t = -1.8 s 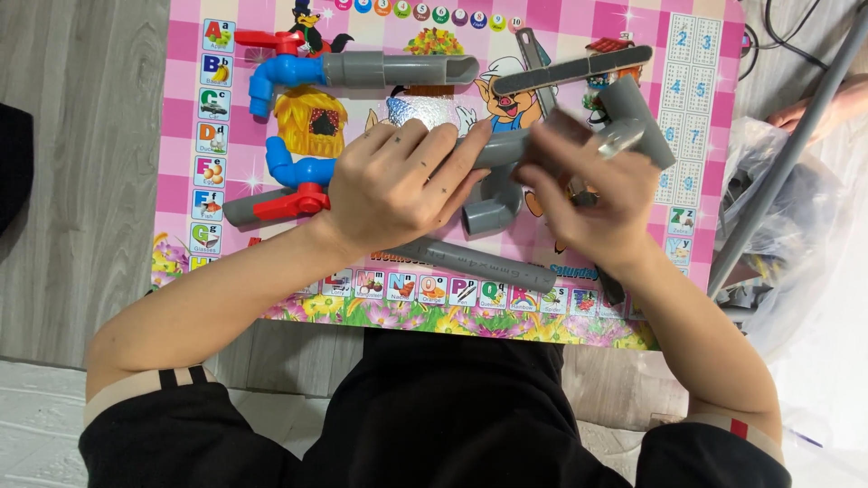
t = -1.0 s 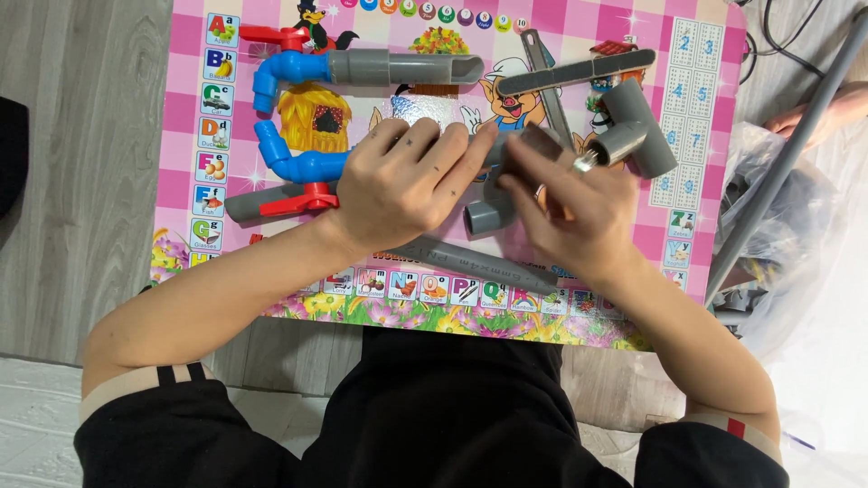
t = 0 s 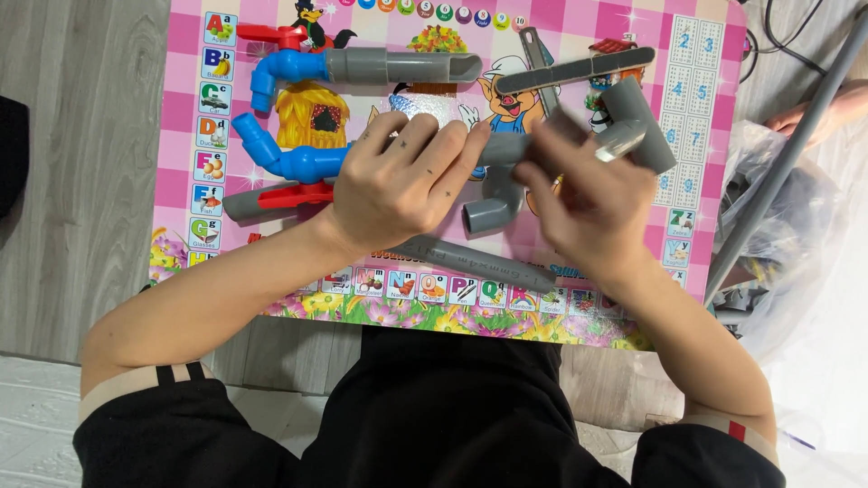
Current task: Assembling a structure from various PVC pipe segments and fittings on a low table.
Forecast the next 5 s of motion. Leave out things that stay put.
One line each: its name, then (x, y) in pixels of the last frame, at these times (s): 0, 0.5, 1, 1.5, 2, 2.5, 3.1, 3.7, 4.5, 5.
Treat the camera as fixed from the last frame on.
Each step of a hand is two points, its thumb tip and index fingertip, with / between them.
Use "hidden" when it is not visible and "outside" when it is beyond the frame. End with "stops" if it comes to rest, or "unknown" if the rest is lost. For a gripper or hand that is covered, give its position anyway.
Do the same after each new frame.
blue tap with red handle on gray pipe: (380, 157) (382, 159) (378, 157) (378, 155) (377, 155) (375, 159) (380, 167) (382, 160) (388, 158) (402, 155)
brown sandpaper piece: (559, 141) (567, 138) (548, 148) (558, 140) (542, 148) (533, 158) (537, 159) (568, 142) (572, 128) (590, 119)
left hand: (458, 134)/(478, 119) (458, 135)/(482, 121) (459, 137)/(481, 126) (465, 141)/(483, 126) (463, 136)/(482, 127) (465, 147)/(469, 175) (485, 174)/(478, 198) (435, 111)/(464, 130) (447, 123)/(499, 107) (442, 130)/(492, 96)
right hand: (524, 168)/(533, 131) (529, 167)/(540, 125) (516, 173)/(523, 136) (522, 167)/(532, 132) (514, 172)/(519, 136) (505, 186)/(510, 150) (509, 196)/(513, 150) (536, 171)/(547, 122) (551, 150)/(551, 107) (575, 133)/(624, 52)

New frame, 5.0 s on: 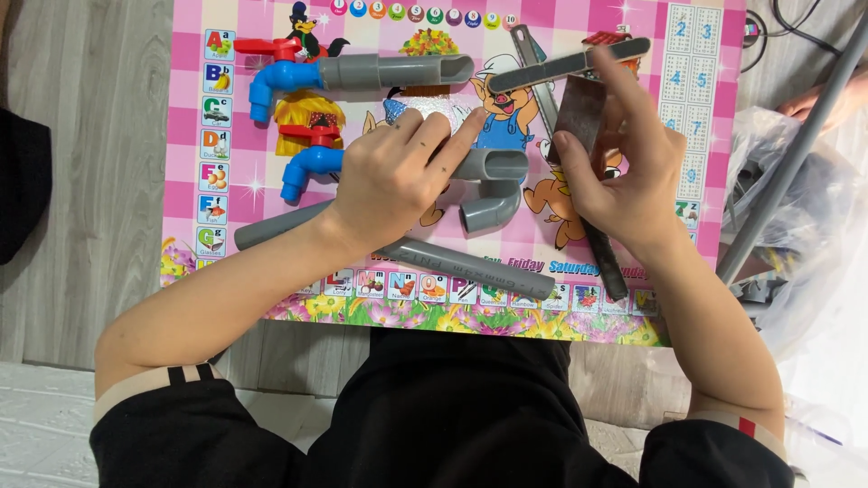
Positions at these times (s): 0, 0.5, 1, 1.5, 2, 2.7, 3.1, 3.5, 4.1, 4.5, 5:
brown sandpaper piece: (578, 119) (570, 121) (532, 153) (515, 176) (524, 151) (520, 176) (526, 155) (517, 179) (514, 180) (515, 151) (509, 160)
left hand: (436, 138)/(480, 103) (463, 170)/(485, 126) (477, 151)/(478, 113) (461, 148)/(469, 108) (471, 160)/(491, 115) (471, 156)/(491, 120) (466, 161)/(491, 119) (470, 159)/(493, 124) (468, 165)/(490, 121) (469, 162)/(491, 119) (471, 163)/(489, 114)
right hand: (566, 133)/(604, 53) (557, 122)/(570, 94) (519, 172)/(520, 157) (520, 178)/(513, 155) (520, 187)/(508, 154) (514, 214)/(500, 188) (523, 192)/(509, 158) (515, 223)/(498, 193) (507, 221)/(493, 189) (512, 185)/(501, 152) (505, 198)/(491, 163)

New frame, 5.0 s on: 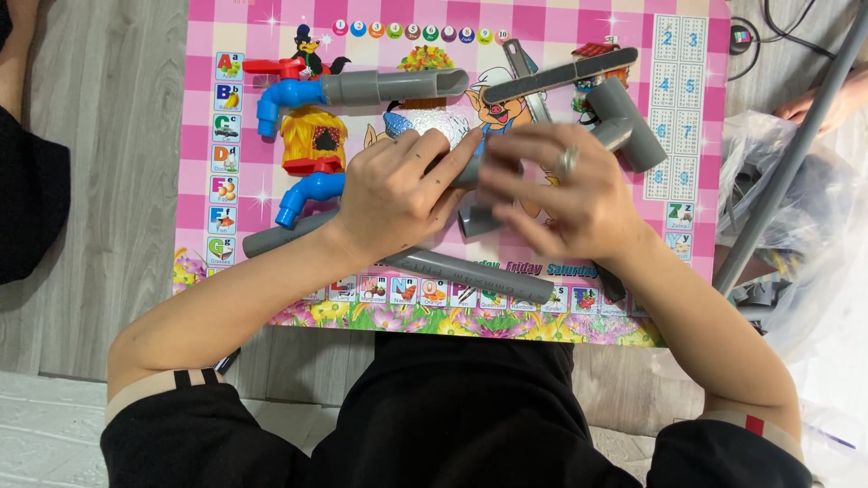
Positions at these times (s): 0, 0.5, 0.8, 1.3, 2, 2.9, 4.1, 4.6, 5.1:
blue tap with red handle on gray pipe: (387, 179) (385, 179) (387, 184) (395, 175) (432, 179) (410, 180) (378, 181) (367, 172) (364, 177)
brown sandpaper piece: (499, 171) (495, 192) (501, 184) (510, 192) (553, 202) (538, 204) (537, 186) (496, 191) (498, 194)
left hand: (465, 175)/(479, 128) (463, 175)/(479, 133) (465, 179)/(482, 133) (469, 173)/(489, 129) (516, 188)/(538, 146) (491, 185)/(522, 161) (452, 164)/(485, 141) stops
right hand: (496, 207)/(481, 174) (497, 231)/(478, 206) (498, 223)/(484, 193) (510, 232)/(492, 203) (551, 237)/(540, 208) (538, 230)/(525, 201) (526, 215)/(520, 178) (505, 224)/(485, 192) (502, 223)/(488, 190)

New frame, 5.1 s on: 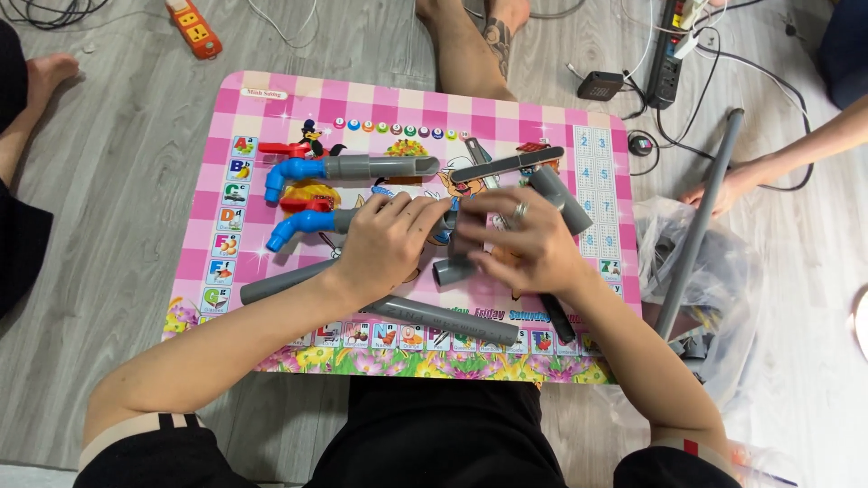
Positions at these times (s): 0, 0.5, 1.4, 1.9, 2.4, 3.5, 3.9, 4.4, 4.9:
brown sandpaper piece: (468, 232) (472, 241) (475, 226) (491, 191) (497, 202) (465, 234) (475, 206) (474, 216) (470, 229)
left hand: (434, 212)/(454, 197) (438, 216)/(458, 193) (437, 207)/(452, 184) stops
right hand: (472, 251)/(460, 230) (476, 267)/(460, 248) (476, 256)/(465, 239) (488, 216)/(488, 196) (488, 230)/(491, 202) (462, 262)/(455, 249) (469, 233)/(470, 219) (467, 243)/(463, 218) (463, 258)/(462, 236)

